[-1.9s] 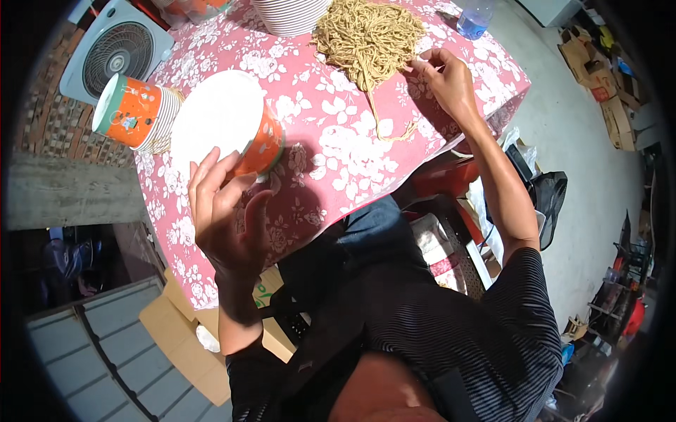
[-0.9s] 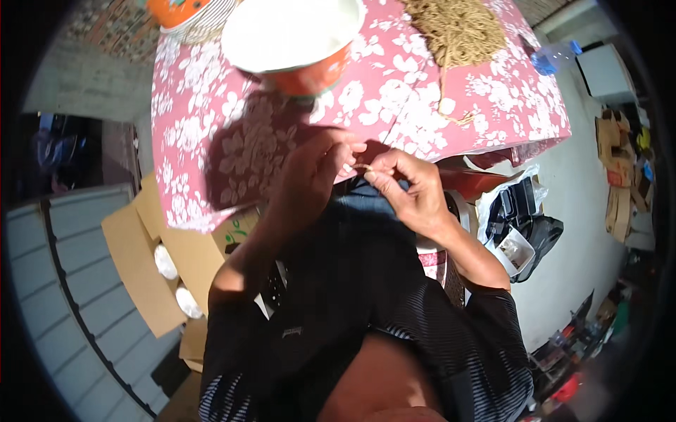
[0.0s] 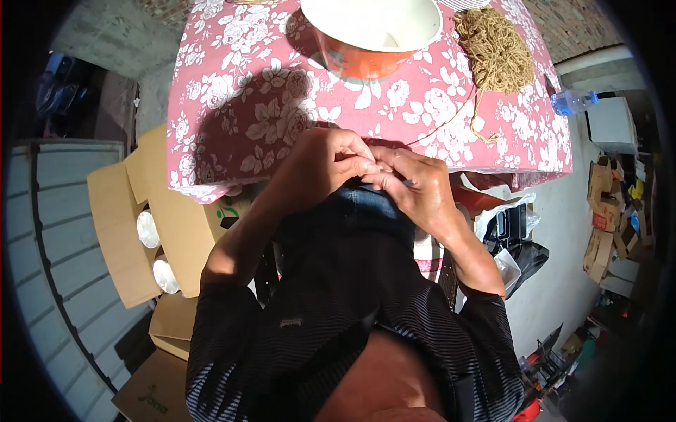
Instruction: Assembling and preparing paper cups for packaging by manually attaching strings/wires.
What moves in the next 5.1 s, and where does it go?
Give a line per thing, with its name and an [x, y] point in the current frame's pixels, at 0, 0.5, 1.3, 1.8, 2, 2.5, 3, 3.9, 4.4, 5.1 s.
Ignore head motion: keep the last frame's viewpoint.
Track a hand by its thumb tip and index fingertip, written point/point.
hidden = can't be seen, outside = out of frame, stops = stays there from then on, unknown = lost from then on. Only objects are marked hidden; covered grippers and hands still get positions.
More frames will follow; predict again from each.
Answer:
orange paper cup with white interior: [370, 32] [370, 32] [364, 18] [370, 19] [370, 20] [372, 22] [359, 18] [355, 21] [361, 37] [383, 35]
piece of tan twine: [423, 137] [427, 122] [401, 64] [398, 65] [402, 63] [400, 68] [395, 73] [404, 64] [411, 51] [459, 83]
left hand: [368, 169]/[366, 167] [421, 82]/[413, 51] [347, 42]/[370, 20] [375, 52]/[386, 31] [380, 54]/[383, 32] [380, 59]/[388, 39] [388, 51]/[398, 43] [389, 52]/[380, 57] [405, 37]/[400, 42] [444, 62]/[443, 57]
right hand: [374, 178]/[375, 152] [429, 131]/[424, 129] [409, 76]/[407, 80] [407, 77]/[409, 83] [412, 74]/[412, 83] [405, 74]/[401, 77] [408, 73]/[404, 74] [421, 85]/[416, 54] [413, 60]/[405, 61] [475, 96]/[485, 86]

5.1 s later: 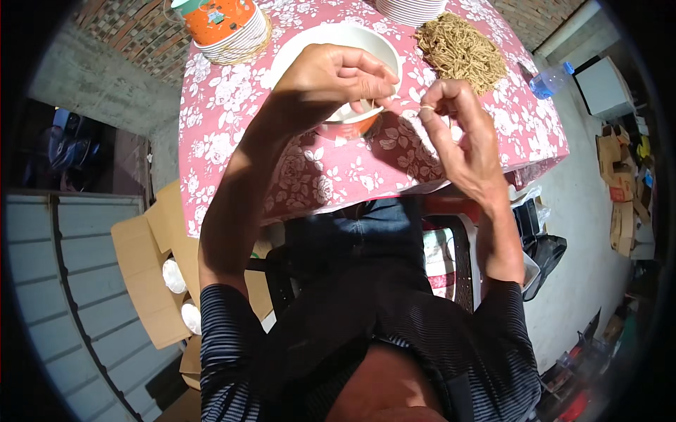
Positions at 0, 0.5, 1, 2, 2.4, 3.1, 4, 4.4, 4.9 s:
orange paper cup with white interior: [337, 78] [367, 91] [362, 88] [364, 84] [356, 84] [353, 85] [371, 78] stops
piece of tan twine: [408, 102] [415, 121] [413, 113] [425, 118] [427, 113] [417, 113] [419, 119] [426, 112] [433, 109]
left hand: [388, 88]/[392, 82] [414, 123]/[405, 123] [406, 103]/[405, 108] [418, 126]/[422, 108] [415, 116]/[413, 100] [415, 109]/[404, 97] [403, 113]/[404, 108] [418, 110]/[417, 108] [428, 101]/[428, 107]
right hand: [424, 110]/[430, 98] [449, 89]/[438, 87] [404, 136]/[412, 106] [436, 120]/[436, 126] [429, 118]/[422, 107] [425, 122]/[423, 113] [427, 122]/[421, 118] [431, 118]/[430, 112] [438, 116]/[446, 108]

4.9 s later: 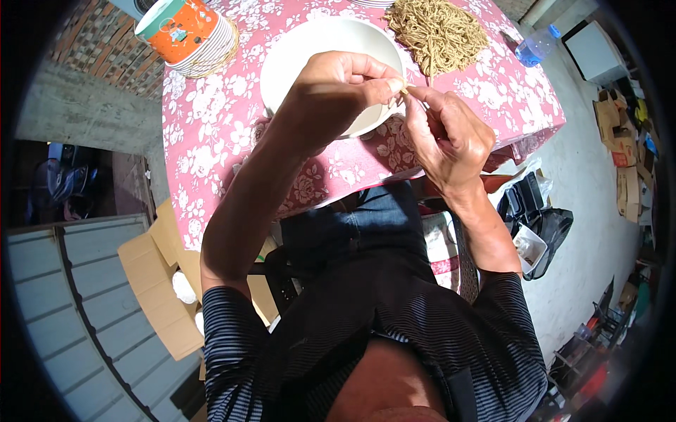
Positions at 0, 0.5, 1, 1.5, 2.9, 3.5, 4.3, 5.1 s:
orange paper cup with white interior: [333, 74] [330, 70] [328, 74] [329, 72] [298, 80] stops
piece of tan twine: [404, 92] [409, 88] [403, 92] [402, 98] [398, 88] [293, 130] [306, 127] [295, 126]
left hand: [395, 85]/[399, 90] [400, 81]/[397, 80] [382, 76]/[386, 63] [373, 71]/[384, 62] [268, 86]/[285, 84] [434, 115]/[434, 89] [409, 139]/[406, 132] [409, 114]/[403, 73]
right hand: [409, 99]/[416, 90] [419, 96]/[416, 95] [423, 99]/[417, 104] [435, 110]/[421, 115] [509, 98]/[499, 106] [439, 97]/[433, 123] [425, 104]/[410, 107] [404, 133]/[393, 139]

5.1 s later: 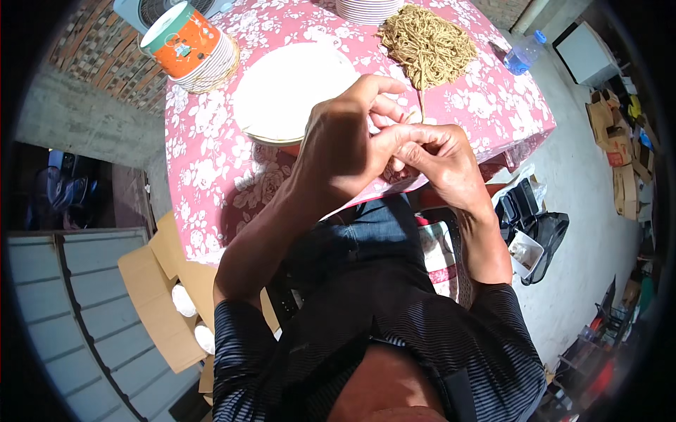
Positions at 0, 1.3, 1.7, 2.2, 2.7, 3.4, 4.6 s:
orange paper cup with white interior: [294, 95] [318, 81] [322, 82] [321, 82] [321, 82] [324, 82] [309, 94]
piece of tan twine: [294, 140] [356, 129] [363, 138] [361, 137] [361, 138] [363, 139] [344, 130]
left hand: [399, 125]/[392, 87] [330, 125]/[336, 100] [348, 121]/[349, 96] [349, 122]/[349, 95] [349, 122]/[349, 97] [355, 107]/[361, 100] [349, 60]/[363, 75]
right hand: [395, 144]/[385, 150] [405, 122]/[399, 127] [383, 128]/[381, 132] [380, 124]/[376, 127] [377, 123]/[375, 128] [374, 119]/[373, 126] outside

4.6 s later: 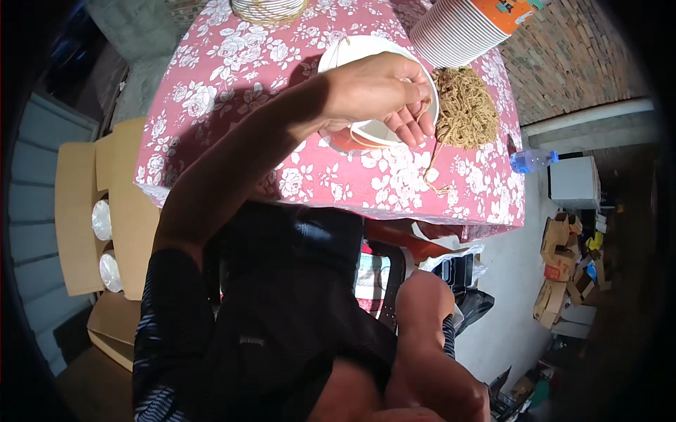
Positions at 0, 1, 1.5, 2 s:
orange paper cup with white interior: [375, 95] [372, 101] [345, 83] [339, 82]
piece of tan twine: [378, 143] [374, 141] [412, 132] [417, 125]
left hand: [428, 94]/[423, 110] [434, 109]/[434, 107] [440, 125]/[433, 129] [432, 116]/[427, 128]
right hand: outside [402, 152]/[383, 148] [393, 142]/[378, 141] [394, 134]/[374, 124]

